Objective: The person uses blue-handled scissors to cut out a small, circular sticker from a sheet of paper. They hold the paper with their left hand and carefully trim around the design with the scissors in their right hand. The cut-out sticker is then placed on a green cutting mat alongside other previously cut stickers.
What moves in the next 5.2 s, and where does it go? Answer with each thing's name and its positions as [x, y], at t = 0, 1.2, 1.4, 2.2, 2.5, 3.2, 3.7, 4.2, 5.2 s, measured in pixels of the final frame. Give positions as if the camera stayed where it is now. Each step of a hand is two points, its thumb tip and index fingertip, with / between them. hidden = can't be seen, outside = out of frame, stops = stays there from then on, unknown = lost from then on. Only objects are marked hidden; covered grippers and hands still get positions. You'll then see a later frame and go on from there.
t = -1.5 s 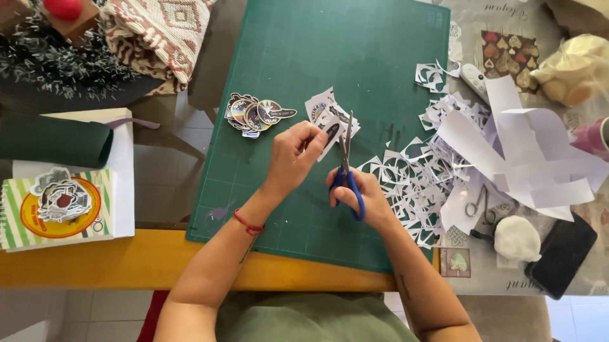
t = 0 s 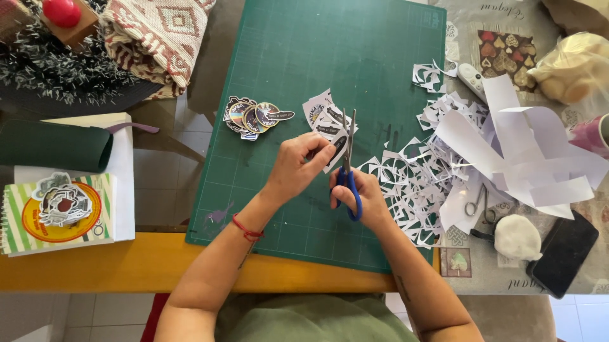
long black oblong sticker: [336, 150] [330, 143] [326, 136] [330, 141] [327, 140] [325, 133] [325, 131] [335, 139] [339, 143]
left hand: [333, 147]/[331, 157] [339, 164]/[330, 160] [335, 142]/[330, 162] [336, 146]/[340, 159] [334, 143]/[333, 161] [327, 137]/[325, 158] [322, 136]/[322, 155] [331, 143]/[330, 156] [336, 148]/[333, 161]
right hand: [330, 191]/[328, 187] [331, 189]/[331, 188] [326, 193]/[328, 190] [330, 195]/[323, 184] [330, 198]/[326, 189] [325, 201]/[325, 195] [321, 202]/[324, 198] [325, 205]/[320, 188] [326, 200]/[324, 190]

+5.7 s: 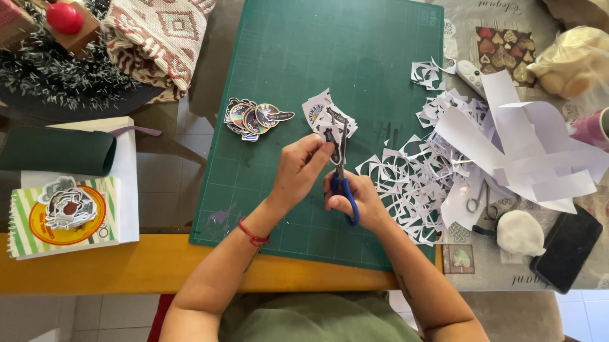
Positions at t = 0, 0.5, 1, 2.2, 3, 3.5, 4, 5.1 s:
long black oblong sticker: [332, 142] [338, 147] [331, 142] [324, 149] [332, 152] [339, 155] [335, 157] [337, 162]
right hand: [325, 203]/[324, 191] [330, 199]/[325, 192] [329, 205]/[325, 193] [324, 208]/[325, 199] [327, 206]/[320, 194] [338, 205]/[325, 192] [335, 207]/[329, 197] [334, 208]/[331, 199]

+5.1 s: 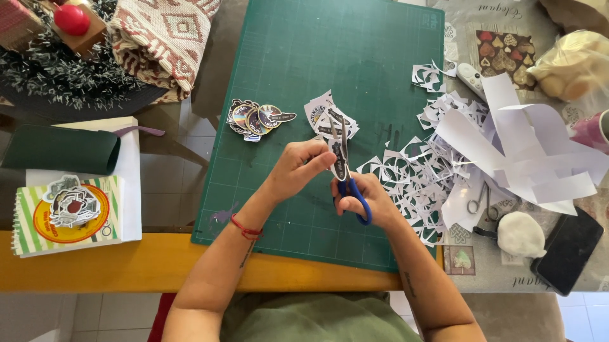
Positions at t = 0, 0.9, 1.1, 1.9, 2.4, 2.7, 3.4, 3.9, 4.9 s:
blue-handled scissors: [346, 178] [346, 182] [347, 182] [345, 179] [346, 182] [362, 176] [272, 314] [368, 166] [334, 169]
long black oblong sticker: [339, 161] [343, 171] [341, 171] [346, 166] [337, 170] [360, 161] [274, 294] [374, 149] [330, 154]
left hand: [334, 153]/[323, 169] [337, 153]/[332, 166] [336, 152]/[331, 167] [338, 151]/[334, 165] [332, 154]/[323, 169] [326, 145]/[330, 166] [399, 300]/[446, 296] [346, 135]/[364, 142] [322, 139]/[323, 147]
right hand: [336, 207]/[333, 198] [341, 214]/[326, 194] [338, 213]/[328, 197] [338, 205]/[325, 191] [340, 213]/[334, 202] [366, 206]/[341, 194] [384, 285]/[362, 227] [367, 220]/[336, 188] [315, 186]/[322, 181]

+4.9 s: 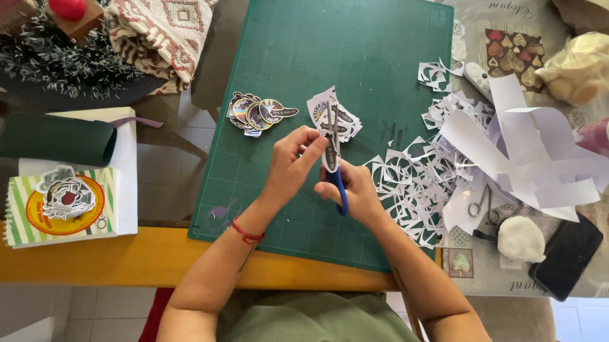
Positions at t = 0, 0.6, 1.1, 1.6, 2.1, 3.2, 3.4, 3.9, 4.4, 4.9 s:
long black oblong sticker: [330, 154] [317, 158] [313, 157] [312, 155] [311, 155] [311, 137] [308, 138] [308, 140] [308, 132] [311, 133]
left hand: [323, 139]/[324, 146] [318, 138]/[316, 148] [315, 140]/[314, 148] [317, 138]/[317, 146] [317, 139]/[316, 146] [313, 134]/[317, 142] [311, 131]/[314, 141] [317, 136]/[316, 142] [316, 133]/[312, 149] [318, 137]/[309, 152]
right hand: [314, 186]/[321, 181] [317, 192]/[318, 184] [326, 197]/[327, 192] [324, 197]/[320, 189] [327, 200]/[325, 192] [324, 192]/[322, 185] [318, 197]/[318, 186] [323, 197]/[319, 187] [319, 200]/[319, 188] [321, 202]/[319, 190]

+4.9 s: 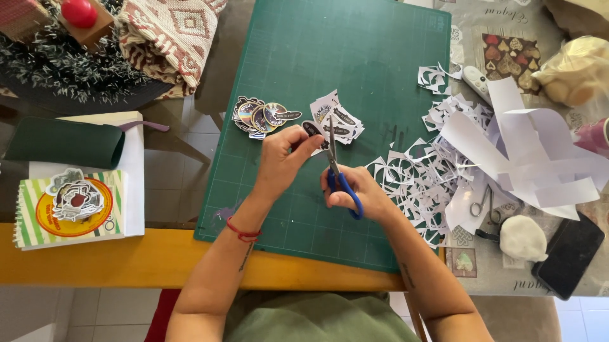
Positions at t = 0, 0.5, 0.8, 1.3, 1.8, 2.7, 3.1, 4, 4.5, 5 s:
long black oblong sticker: [315, 134] [318, 136] [320, 139] [316, 132] [317, 130] [325, 135] [325, 136] [325, 137] [328, 139] [332, 144]
left hand: [321, 138]/[313, 153] [324, 139]/[312, 155] [327, 141]/[320, 156] [321, 136]/[313, 152] [319, 134]/[315, 145] [322, 137]/[319, 147] [324, 138]/[321, 150] [324, 139]/[321, 151] [328, 142]/[324, 154] [330, 146]/[324, 158]

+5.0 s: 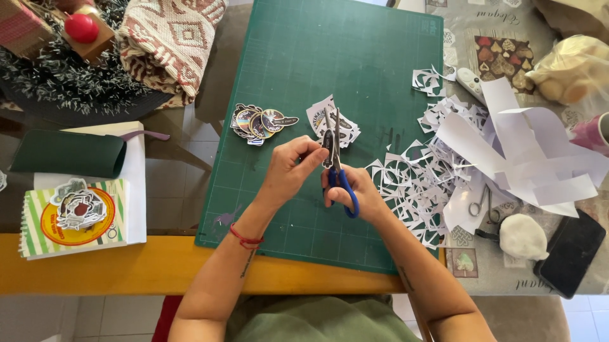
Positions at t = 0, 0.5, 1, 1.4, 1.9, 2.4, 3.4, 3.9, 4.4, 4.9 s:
blue-handled scissors: [336, 168] [331, 174] [330, 176] [330, 178] [332, 178] [335, 179] [361, 170] [371, 157] [333, 169] [420, 127]
long black oblong sticker: [328, 147] [323, 156] [317, 162] [313, 164] [313, 168] [314, 171] [255, 127] [257, 129] stops
left hand: [326, 150]/[321, 162] [316, 144]/[318, 153] [318, 145]/[318, 156] [315, 148]/[312, 158] [315, 153]/[312, 163] [317, 157]/[312, 167] [251, 115]/[250, 115] [307, 141]/[296, 126] [312, 155]/[313, 144] [314, 156]/[319, 142]
right hand: [324, 195]/[323, 189] [318, 202]/[320, 195] [317, 206]/[319, 194] [318, 209]/[321, 199] [323, 211]/[324, 201] [330, 212]/[331, 200] [354, 196]/[352, 195] [360, 175]/[356, 178] [341, 184]/[339, 162] [407, 145]/[421, 131]

